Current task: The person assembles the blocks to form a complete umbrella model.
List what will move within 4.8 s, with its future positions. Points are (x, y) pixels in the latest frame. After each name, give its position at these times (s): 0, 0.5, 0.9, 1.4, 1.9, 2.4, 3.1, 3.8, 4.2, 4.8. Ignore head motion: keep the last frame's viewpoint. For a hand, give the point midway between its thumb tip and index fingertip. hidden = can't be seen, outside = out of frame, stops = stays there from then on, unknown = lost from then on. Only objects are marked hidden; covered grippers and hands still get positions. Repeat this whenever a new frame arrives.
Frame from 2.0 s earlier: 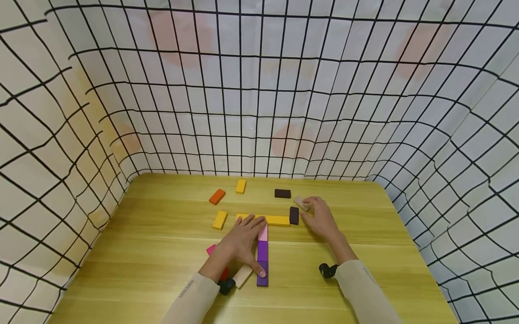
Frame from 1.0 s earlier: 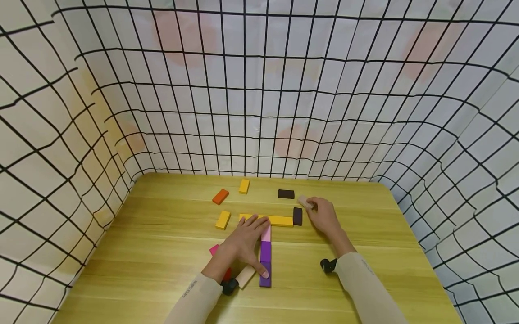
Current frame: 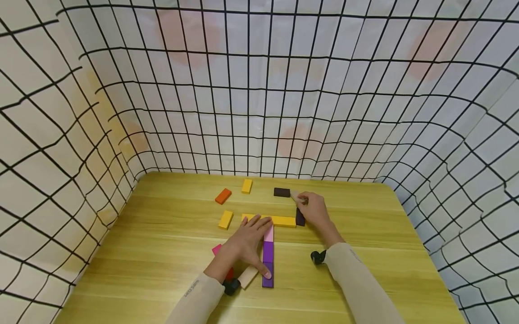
right hand: (300, 198) (296, 202) (295, 207) (295, 208) (295, 208) (295, 209) (290, 198) (287, 193) stops

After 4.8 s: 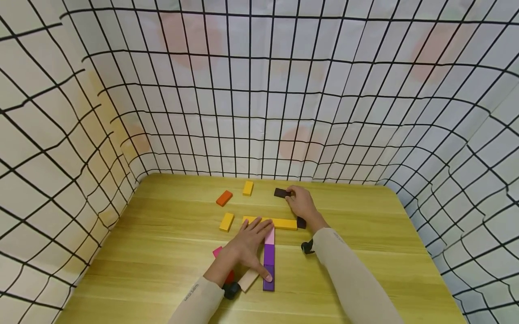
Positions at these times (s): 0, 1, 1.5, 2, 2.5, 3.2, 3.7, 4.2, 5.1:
yellow block: (227, 222) (227, 222) (227, 222) (227, 222) (227, 222) (227, 222) (227, 222) (228, 223) (236, 214)
right hand: (289, 193) (292, 207) stops

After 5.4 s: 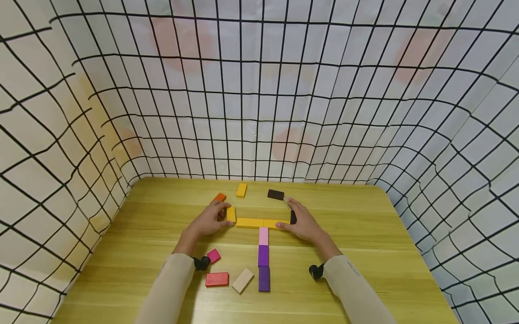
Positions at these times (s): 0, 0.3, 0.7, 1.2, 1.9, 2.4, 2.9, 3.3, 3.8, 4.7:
orange block: (220, 198) (220, 198) (220, 198) (220, 198) (220, 198) (217, 200) (217, 200) (218, 200) (227, 196) (240, 200)
left hand: (236, 215) (237, 216) (237, 216) (238, 216) (236, 213) (228, 201) (222, 201) (222, 202) (231, 198) (244, 201)

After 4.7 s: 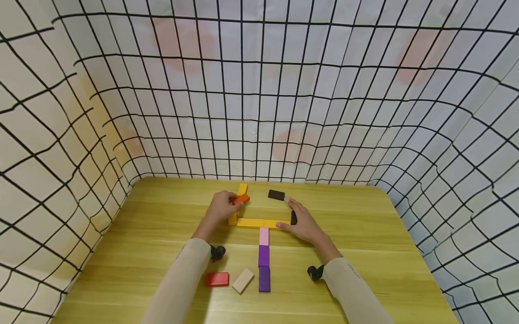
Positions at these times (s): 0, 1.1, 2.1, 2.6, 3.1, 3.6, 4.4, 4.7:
left hand: (245, 201) (243, 200) (241, 201) (242, 199) (242, 194) (235, 191) stops

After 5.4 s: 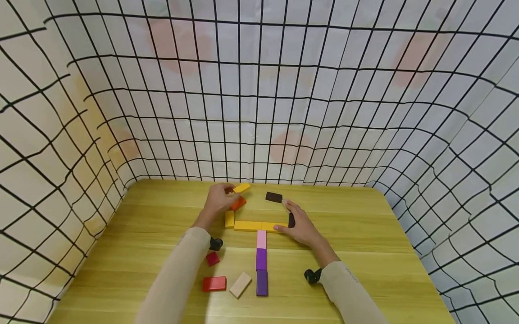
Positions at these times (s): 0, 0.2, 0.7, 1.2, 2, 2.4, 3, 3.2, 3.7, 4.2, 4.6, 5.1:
yellow block: (242, 188) (247, 190) (252, 194) stops
left hand: (242, 192) (246, 193) (252, 196) (252, 197) (250, 198) (250, 198) (259, 205) (263, 212) unknown

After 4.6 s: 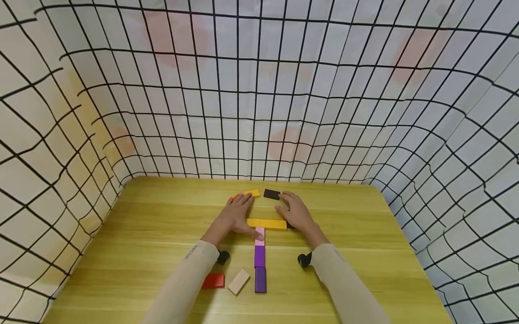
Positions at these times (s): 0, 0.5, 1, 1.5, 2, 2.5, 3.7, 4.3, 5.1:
right hand: (281, 200) (279, 198) (278, 197) (277, 198) (284, 204) (283, 208) (286, 212) (290, 215) (273, 252)

